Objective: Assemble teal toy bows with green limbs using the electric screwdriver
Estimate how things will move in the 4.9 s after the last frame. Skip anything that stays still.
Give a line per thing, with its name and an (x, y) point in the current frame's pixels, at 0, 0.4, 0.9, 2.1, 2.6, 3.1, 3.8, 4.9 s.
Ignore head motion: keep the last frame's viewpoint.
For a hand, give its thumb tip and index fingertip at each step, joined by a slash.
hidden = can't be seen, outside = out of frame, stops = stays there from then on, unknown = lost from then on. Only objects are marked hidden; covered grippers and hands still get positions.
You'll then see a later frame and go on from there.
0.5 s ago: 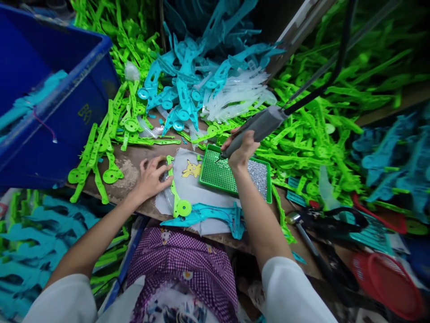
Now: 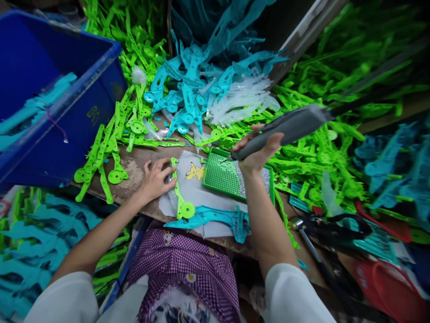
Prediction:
grey electric screwdriver: (286, 129) (200, 117) (188, 125) (202, 126) (197, 135) (194, 127) (176, 126) (260, 140)
left hand: (174, 178)/(175, 170) (175, 179)/(177, 171) (174, 179)/(177, 170) (173, 173)/(170, 163) (170, 171)/(171, 171) (175, 182)/(177, 176) (180, 190)/(183, 185) (151, 194)/(149, 182)
right hand: (283, 133)/(252, 130) (193, 122)/(178, 129) (179, 132)/(171, 142) (192, 134)/(179, 133) (187, 146)/(169, 143) (184, 134)/(173, 136) (167, 134)/(165, 144) (257, 142)/(240, 142)

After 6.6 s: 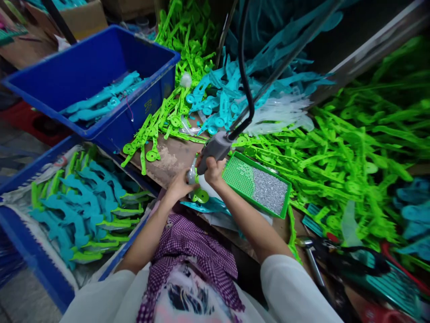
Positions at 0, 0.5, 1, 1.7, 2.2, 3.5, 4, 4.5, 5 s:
grey electric screwdriver: (215, 150) (200, 152) (298, 164) (301, 157) (296, 152) (224, 178) (258, 152) (313, 110) (313, 110)
left hand: (197, 185)/(191, 170) (197, 186)/(192, 173) (199, 184)/(198, 171) (207, 191)/(205, 189) (207, 191)/(206, 189) unknown
right hand: (205, 157)/(198, 159) (190, 162)/(194, 163) (271, 169)/(250, 160) (290, 157)/(273, 156) (289, 152)/(270, 151) (206, 186)/(199, 181) unknown

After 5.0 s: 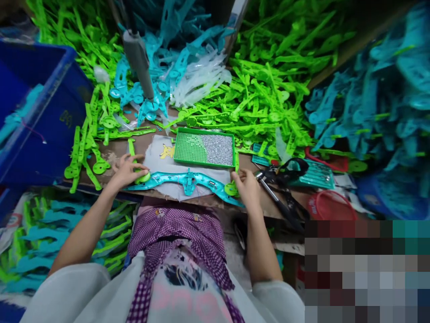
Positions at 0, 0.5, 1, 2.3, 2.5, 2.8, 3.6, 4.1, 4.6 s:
small clear plastic bag: (281, 146) (281, 146) (282, 136) (301, 152) (290, 151) (277, 149) stops
left hand: (148, 172)/(147, 173) (147, 172)/(146, 172) (142, 170)/(140, 163) (222, 194)/(226, 192) (213, 197)/(219, 194) (187, 212)/(187, 205) (212, 207)/(211, 213) (211, 207)/(214, 211) (207, 208)/(206, 210)
right hand: (235, 177)/(239, 173) (240, 176)/(244, 172) (277, 142)/(282, 142) (293, 159)/(290, 153) (281, 155)/(284, 149) (264, 163)/(265, 156) (215, 205)/(216, 203) (243, 228)/(238, 231) (285, 180)/(286, 180)

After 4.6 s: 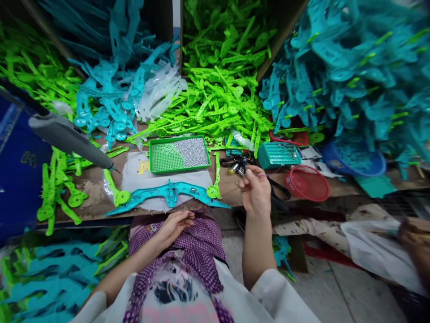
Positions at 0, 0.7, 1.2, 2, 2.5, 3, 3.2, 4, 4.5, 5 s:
left hand: (189, 211)/(190, 213) (179, 213)/(178, 222) (227, 177)/(227, 175) (214, 180)/(216, 179) (219, 179)/(221, 178) (217, 182)/(218, 184) (216, 182)/(215, 184) (182, 200)/(183, 194) (214, 176)/(215, 172) (212, 179)/(212, 166)
right hand: (244, 167)/(248, 166) (243, 155)/(237, 162) (224, 166)/(216, 153) (217, 179)/(215, 175) (222, 177)/(222, 175) (221, 181)/(219, 181) (220, 182)/(218, 182) (215, 189)/(214, 189) (218, 172)/(217, 172) (218, 169)/(215, 170)

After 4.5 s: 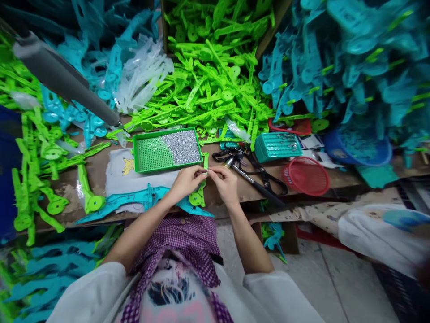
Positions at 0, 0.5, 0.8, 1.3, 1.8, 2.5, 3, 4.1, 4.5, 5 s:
left hand: (205, 176)/(207, 171) (204, 179)/(204, 164) (204, 184)/(206, 166) (205, 185)/(205, 166) (205, 185)/(205, 167) (205, 186)/(207, 169) (208, 181)/(210, 177) (200, 187)/(204, 189) (198, 183)/(197, 185) (199, 185)/(199, 187)

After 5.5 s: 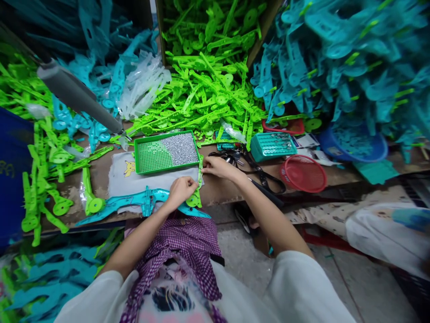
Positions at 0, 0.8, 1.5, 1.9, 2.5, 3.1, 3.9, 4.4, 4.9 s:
left hand: (197, 183)/(195, 188) (198, 184)/(196, 178) (198, 185)/(199, 182) (199, 185)/(202, 173) (199, 185)/(201, 173) (198, 185)/(198, 185) (191, 191)/(196, 186) (196, 192)/(200, 190) (194, 193)/(201, 189)
right hand: (201, 171)/(203, 168) (202, 171)/(204, 172) (203, 177)/(202, 176) (201, 173)/(203, 171) (202, 175)/(201, 168) (202, 175)/(203, 175) (200, 179)/(201, 176) (198, 182)/(200, 181) (198, 183)/(199, 181)

